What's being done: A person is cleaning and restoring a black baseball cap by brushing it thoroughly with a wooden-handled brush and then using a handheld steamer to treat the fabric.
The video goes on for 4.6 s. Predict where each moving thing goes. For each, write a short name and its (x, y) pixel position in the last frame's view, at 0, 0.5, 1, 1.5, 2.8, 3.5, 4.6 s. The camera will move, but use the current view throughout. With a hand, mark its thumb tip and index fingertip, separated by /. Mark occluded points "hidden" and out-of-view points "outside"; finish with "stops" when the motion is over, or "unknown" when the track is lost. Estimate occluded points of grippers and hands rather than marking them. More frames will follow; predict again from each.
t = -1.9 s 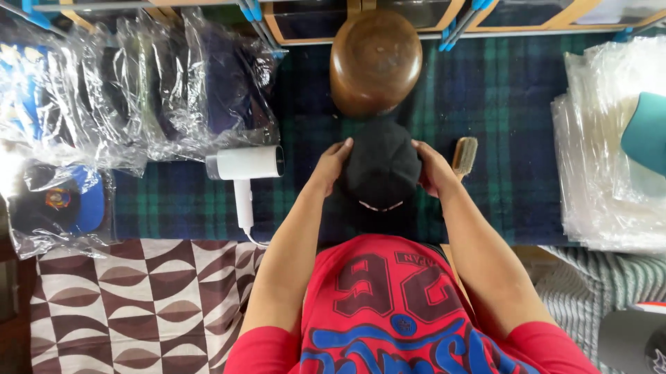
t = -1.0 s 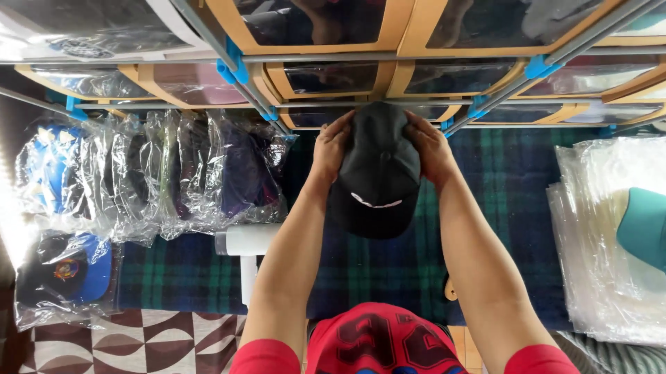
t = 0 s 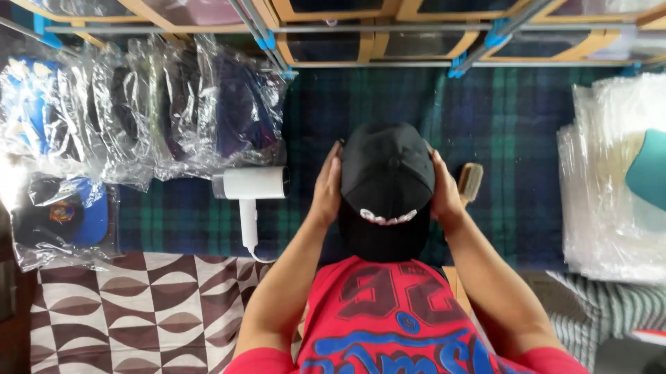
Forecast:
wooden-handled brush: (469, 187) (469, 187) (469, 187) (469, 187) (469, 187) (469, 187) (432, 143)
left hand: (336, 159)/(339, 143) (335, 186)/(332, 175) (336, 196)/(328, 186) (377, 134)/(377, 120) (387, 139)/(387, 121) (363, 153)/(353, 132) (355, 183)/(337, 156)
right hand: (432, 147)/(417, 140) (436, 164)/(437, 150) (427, 206)/(429, 189) (397, 144)/(394, 125) (395, 142)/(392, 125) (455, 208)/(485, 199) (450, 170)/(447, 157)

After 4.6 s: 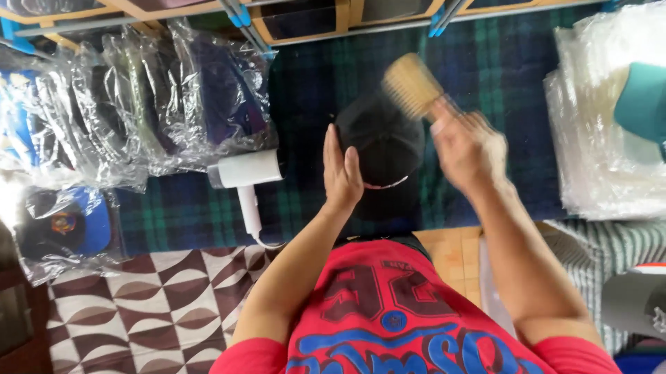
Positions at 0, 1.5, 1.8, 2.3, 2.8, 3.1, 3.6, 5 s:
wooden-handled brush: (419, 93) (437, 147) (439, 129) (421, 88) (436, 137) (390, 153) (441, 105) (339, 102)
left hand: (350, 152)/(329, 128) (365, 157)/(346, 134) (365, 156)/(345, 133) (365, 158)/(346, 136) (345, 189)/(340, 183) (345, 191)/(343, 187) (373, 187)/(368, 176) (326, 99)/(319, 106)
right hand: (440, 121)/(436, 108) (447, 172)/(446, 159) (451, 161)/(456, 141) (444, 107)/(438, 98) (444, 159)/(440, 155) (420, 170)/(417, 154) (451, 143)/(460, 131) (394, 177)/(393, 170)

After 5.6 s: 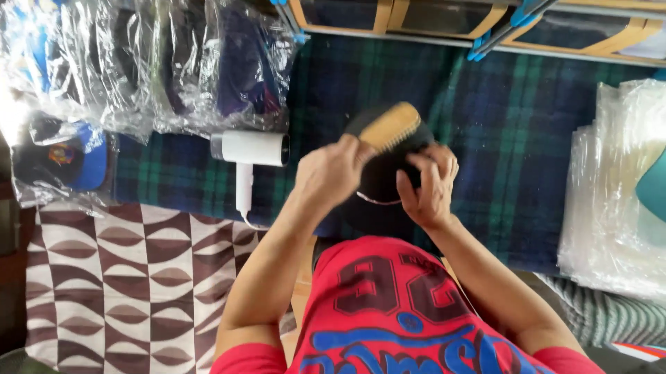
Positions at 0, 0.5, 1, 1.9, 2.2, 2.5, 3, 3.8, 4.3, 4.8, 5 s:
wooden-handled brush: (384, 132) (373, 139) (330, 163) (326, 148) (352, 123) (330, 134) (392, 120) (408, 102) (370, 113) (324, 173) (330, 176)
left hand: (370, 149)/(353, 153) (361, 160)/(344, 166) (324, 181)/(331, 193) (316, 167)/(315, 179) (336, 143)/(329, 153) (323, 156)/(318, 164) (373, 134)/(354, 139) (395, 110)/(371, 117) (350, 131)/(336, 139) (321, 204)/(321, 191) (325, 202)/(328, 210)
right hand: (399, 170)/(408, 158) (398, 173)/(426, 136) (401, 171)/(428, 135) (400, 172)/(426, 137) (398, 172)/(425, 134) (399, 172)/(427, 136) (398, 174)/(434, 137) stops

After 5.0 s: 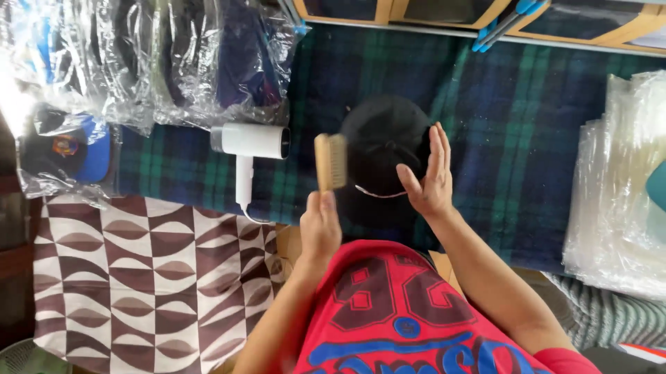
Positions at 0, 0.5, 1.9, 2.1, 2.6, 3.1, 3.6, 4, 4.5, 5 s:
wooden-handled brush: (330, 169) (338, 181) (459, 156) (414, 168) (461, 180) (425, 123) (458, 129) (442, 133) (419, 185) (356, 199)
left hand: (325, 196)/(328, 204) (355, 211)/(353, 214) (348, 196)/(346, 187) (347, 196)/(347, 189) (348, 196)/(348, 190) (347, 198)/(346, 191) (335, 180)/(327, 165) (376, 99)/(383, 92) (377, 103)/(384, 97) (314, 167)/(343, 176)
right hand: (399, 165)/(433, 129) (350, 239)/(359, 205) (467, 185)/(473, 196) (428, 195)/(434, 206) (460, 202)/(447, 215) (436, 151)/(444, 146) (471, 153)/(466, 156) (457, 153)/(457, 156) (428, 214)/(429, 211) (369, 216)/(381, 211)

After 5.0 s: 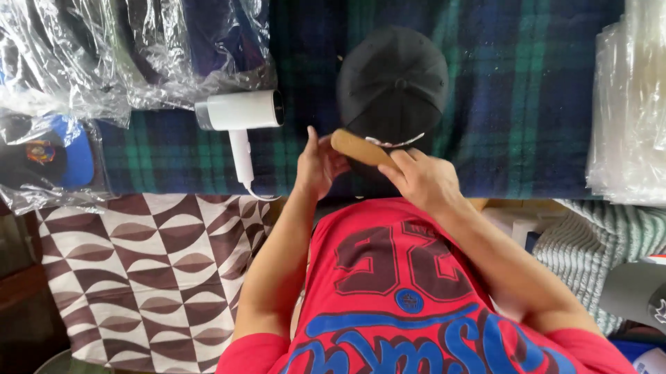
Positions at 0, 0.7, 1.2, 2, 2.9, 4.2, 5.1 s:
black baseball cap: (391, 102) (390, 102) (389, 106) (386, 105) (388, 104) (386, 111) (386, 117)
wooden-handled brush: (365, 152) (427, 169) (462, 151) (482, 119) (472, 82) (418, 77) (444, 73)
left hand: (312, 127)/(344, 132) (327, 146)/(352, 149) (350, 153)/(349, 157) (349, 152)/(350, 158) (354, 149)/(358, 159) (353, 152)/(356, 161) (352, 159)/(347, 161)
right hand: (382, 167)/(393, 160) (447, 186)/(457, 183) (475, 165)/(486, 164) (495, 136)/(510, 131) (480, 117)/(483, 126) (440, 110)/(443, 85) (468, 106)/(467, 88)

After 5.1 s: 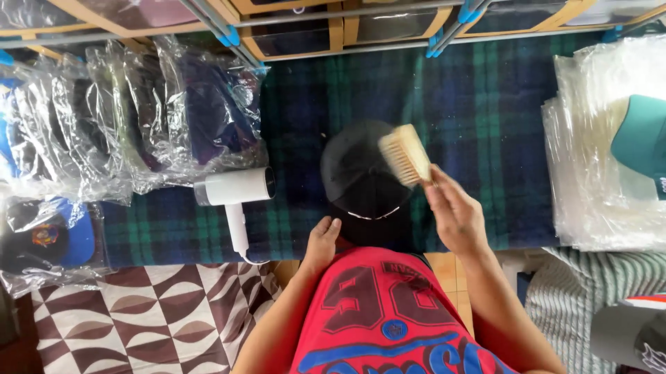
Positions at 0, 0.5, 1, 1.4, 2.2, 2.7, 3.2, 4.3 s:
wooden-handled brush: (409, 160) (415, 134) (348, 143) (355, 106) (305, 143) (305, 145) (308, 187) (302, 161)
left hand: (339, 223)/(336, 222) (355, 214)/(348, 193) (336, 159)/(318, 166) (341, 122)/(324, 122) (293, 157)/(285, 162) (292, 162)/(285, 169) (305, 208)/(311, 216) (293, 181)/(294, 190)
right hand: (433, 187)/(430, 172) (416, 173)/(423, 167) (374, 204)/(373, 192) (377, 204)/(372, 194) (408, 143)/(404, 133) (396, 126)/(388, 120) (391, 129)/(382, 121) (388, 126)/(382, 121)

